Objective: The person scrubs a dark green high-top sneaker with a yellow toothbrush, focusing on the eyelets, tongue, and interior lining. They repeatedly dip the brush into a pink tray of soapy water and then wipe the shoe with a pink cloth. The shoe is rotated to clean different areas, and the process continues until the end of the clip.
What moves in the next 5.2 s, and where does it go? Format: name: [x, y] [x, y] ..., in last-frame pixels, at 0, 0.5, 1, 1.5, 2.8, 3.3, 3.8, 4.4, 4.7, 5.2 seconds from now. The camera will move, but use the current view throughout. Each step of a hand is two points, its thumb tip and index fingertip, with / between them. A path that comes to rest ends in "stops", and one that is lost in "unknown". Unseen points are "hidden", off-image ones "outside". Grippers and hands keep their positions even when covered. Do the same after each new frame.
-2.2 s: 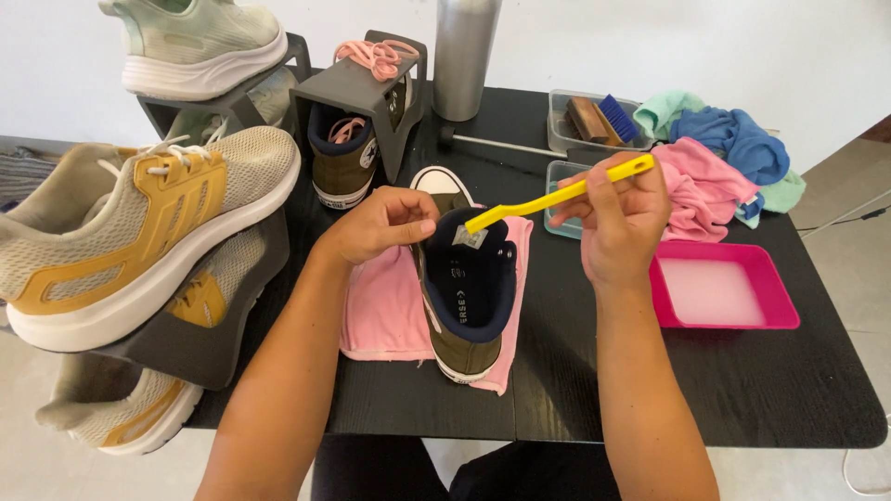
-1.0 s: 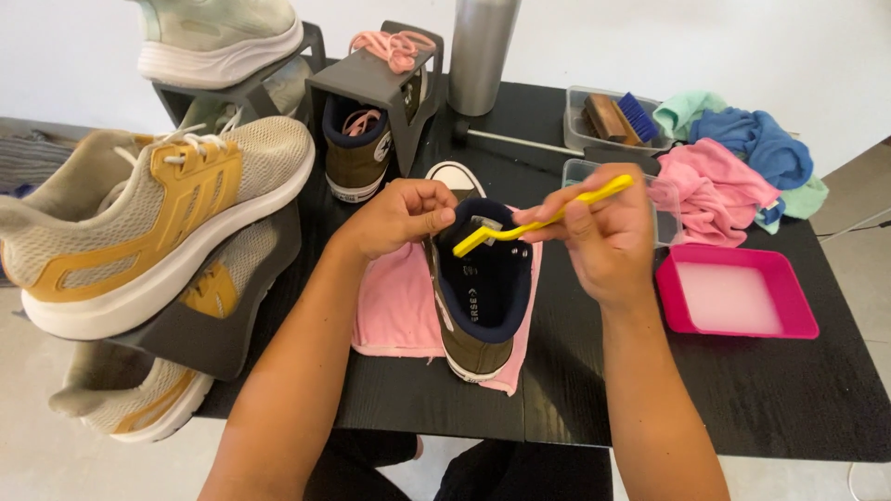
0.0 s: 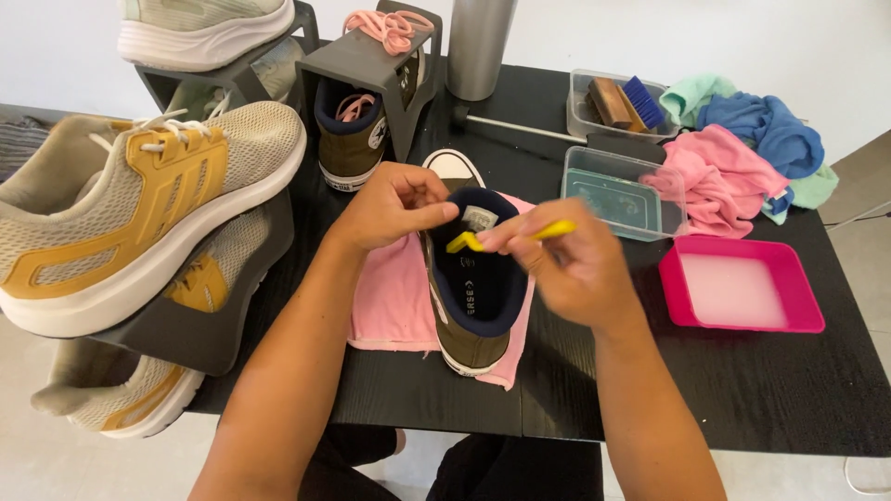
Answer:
dark green high-top sneaker: [471, 267] [459, 256] [463, 247] [463, 244] [460, 243] [461, 250] [464, 251] [467, 249] [467, 251] [458, 251]
yellow toothbrush: [512, 239] [475, 264] [533, 235] [510, 231] [483, 240] [475, 252] [482, 250] [497, 257] [515, 234] [483, 249]
left hand: [455, 212]/[450, 209] [449, 180]/[445, 190] [445, 178]/[439, 192] [443, 180]/[438, 193] [443, 191]/[443, 200] [450, 193]/[444, 208] stops
right hand: [508, 240]/[518, 231] [476, 275]/[457, 280] [528, 243]/[528, 232] [507, 228]/[513, 211] [480, 237]/[476, 245] [473, 256]/[466, 259] [479, 257]/[472, 255] [498, 274]/[490, 270] [528, 248]/[501, 228] [480, 257]/[464, 233]

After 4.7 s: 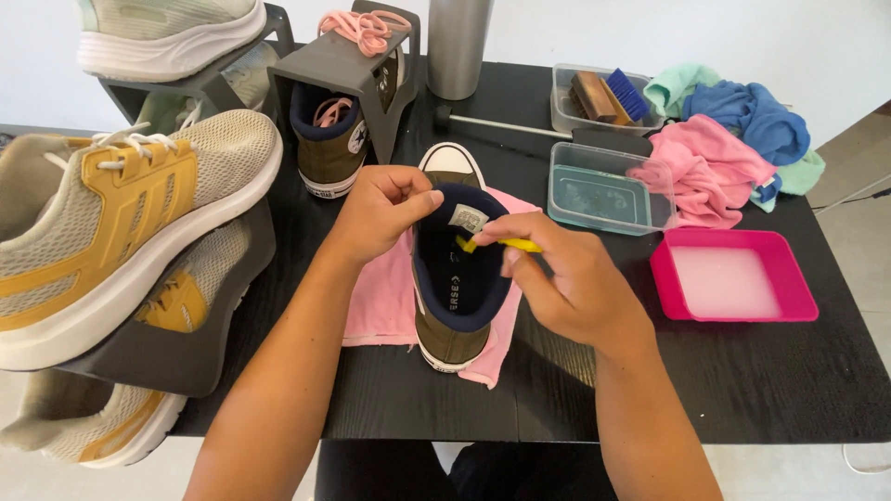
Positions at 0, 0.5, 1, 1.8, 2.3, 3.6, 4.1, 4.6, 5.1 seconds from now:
yellow toothbrush: [501, 241] [470, 256] [499, 252] [578, 256] [761, 328] [752, 323] [754, 332] [760, 335] [557, 292]
left hand: [438, 197]/[433, 209] [438, 199]/[433, 212] [440, 196]/[422, 214] [436, 197]/[416, 214] [406, 194]/[402, 210] [412, 199]/[407, 218] [416, 197]/[408, 222] [422, 197]/[406, 217] [441, 194]/[430, 215]
right hand: [516, 255]/[486, 236] [467, 265]/[449, 241] [512, 245]/[508, 193] [651, 262]/[646, 221] [774, 363]/[780, 336] [750, 384]/[761, 354] [751, 391]/[759, 359] [762, 394]/[772, 370] [623, 388]/[606, 344]

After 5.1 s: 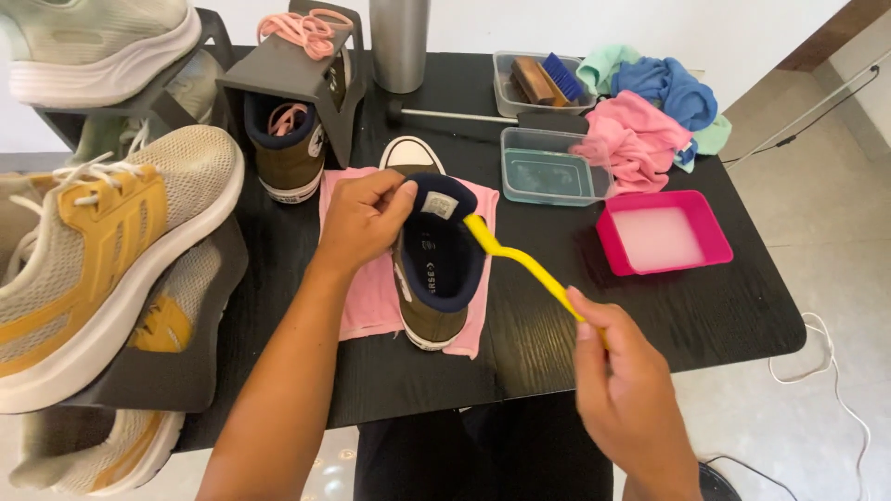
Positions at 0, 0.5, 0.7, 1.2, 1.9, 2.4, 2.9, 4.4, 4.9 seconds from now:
dark green high-top sneaker: [432, 244] [425, 245] [417, 241] [418, 239] [416, 236] [418, 236] [425, 234] [418, 239] [424, 221]
yellow toothbrush: [526, 262] [438, 245] [433, 228] [424, 230] [411, 232] [433, 235] [456, 258] [446, 263] [452, 254]
left hand: [411, 185]/[402, 206] [403, 194]/[399, 211] [403, 195]/[397, 213] [399, 213]/[388, 229] [400, 210]/[397, 225] [399, 211]/[395, 227] [396, 212]/[393, 229] [400, 219]/[397, 228] [396, 237]/[398, 225]
right hand: [587, 333]/[571, 299] [466, 280]/[453, 262] [452, 262]/[449, 251] [441, 249]/[452, 253] [420, 241]/[439, 266] [442, 257]/[463, 275] [471, 280]/[496, 287] [456, 274]/[463, 278] [471, 268]/[492, 269]

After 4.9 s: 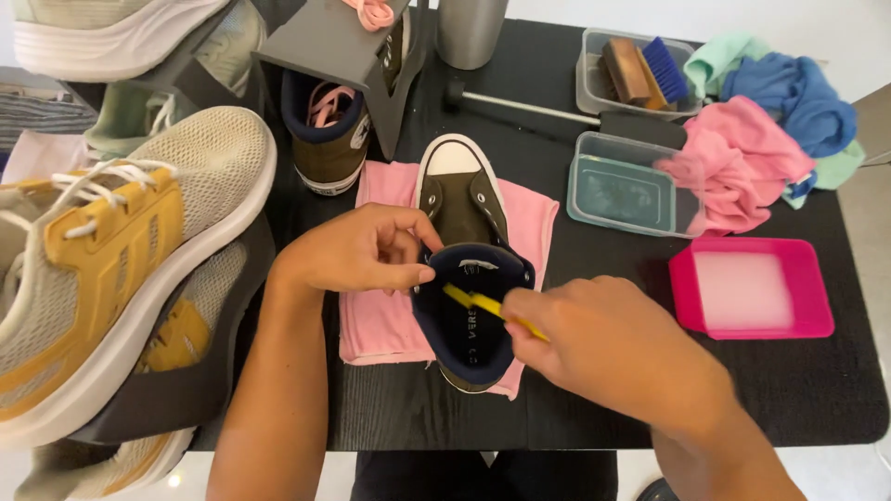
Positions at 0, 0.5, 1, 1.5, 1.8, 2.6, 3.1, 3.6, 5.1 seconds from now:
dark green high-top sneaker: [466, 262] [467, 255] [468, 251] [467, 255] [465, 254] [464, 251] [478, 259] [481, 279] [482, 172]
yellow toothbrush: [494, 308] [508, 295] [484, 273] [479, 313] [484, 300] [495, 296] [737, 350] [807, 344] [782, 356]
left hand: [431, 278]/[436, 260] [435, 260]/[415, 240] [420, 280]/[396, 302] [421, 280]/[397, 304] [422, 279]/[402, 308] [421, 276]/[394, 300] [437, 259]/[420, 253] [456, 264]/[412, 304] [461, 250]/[439, 259]
right hand: [514, 331]/[539, 334] [528, 305]/[541, 304] [475, 294]/[476, 272] [471, 325]/[498, 318] [494, 319]/[504, 312] [512, 310]/[494, 303] [781, 392]/[775, 355] [818, 379]/[815, 369] [763, 404]/[789, 379]

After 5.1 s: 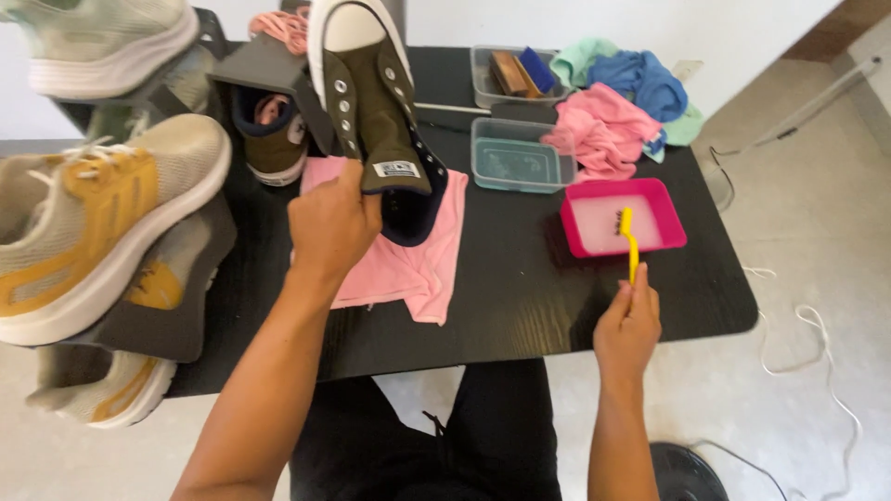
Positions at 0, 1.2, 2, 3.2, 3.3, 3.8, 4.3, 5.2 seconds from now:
dark green high-top sneaker: [376, 122] [375, 106] [366, 110] [367, 126] [367, 126] [382, 121] [404, 113] [398, 117]
yellow toothbrush: [633, 248] [429, 186] hidden [415, 182] [409, 184] [420, 199] [439, 206] [433, 203]
left hand: [372, 182]/[356, 190] [379, 149]/[362, 158] [367, 158]/[356, 175] [368, 162]/[361, 179] [368, 162]/[361, 178] [381, 170]/[372, 183] [381, 176]/[377, 191] [389, 169]/[377, 187]
right hand: [628, 287]/[642, 265] [455, 239]/[443, 201] [420, 203]/[412, 166] [425, 207]/[427, 204] [416, 211]/[420, 206] [423, 219]/[432, 219] [443, 225]/[453, 232] [438, 206]/[450, 196]

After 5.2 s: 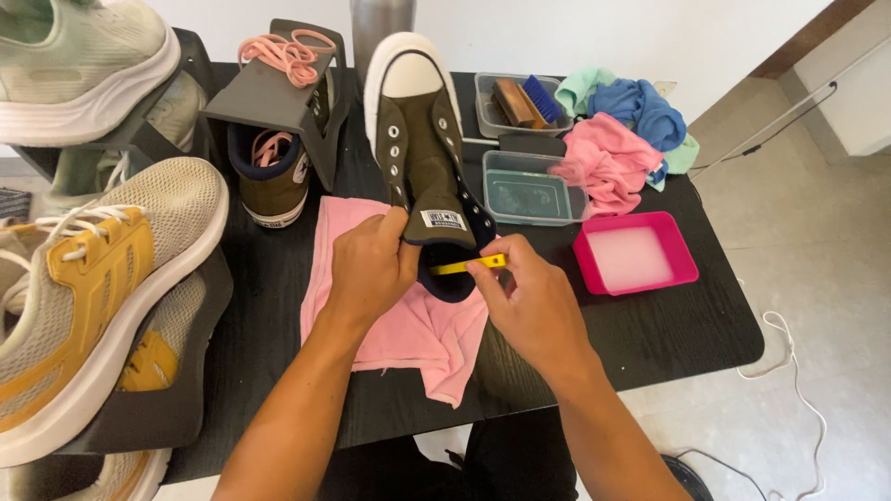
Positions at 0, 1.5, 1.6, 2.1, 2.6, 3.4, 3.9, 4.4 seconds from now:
dark green high-top sneaker: [426, 170] [416, 178] [416, 180] [412, 181] [444, 185] [435, 184] [428, 218] [428, 295]
yellow toothbrush: [469, 264] [475, 277] [466, 270] [469, 269] [491, 282] [471, 279] [537, 299] [674, 286]
left hand: [416, 226]/[403, 244] [412, 227]/[402, 241] [414, 228]/[402, 243] [418, 233]/[405, 247] [429, 244]/[419, 257] [426, 239]/[415, 255] [398, 223]/[403, 243] [410, 303]/[364, 278]
right hand: [476, 269]/[486, 256] [497, 302]/[503, 294] [493, 303]/[489, 291] [483, 294]/[478, 286] [491, 294]/[484, 283] [477, 304]/[470, 287] [604, 341]/[571, 317] [681, 307]/[680, 296]

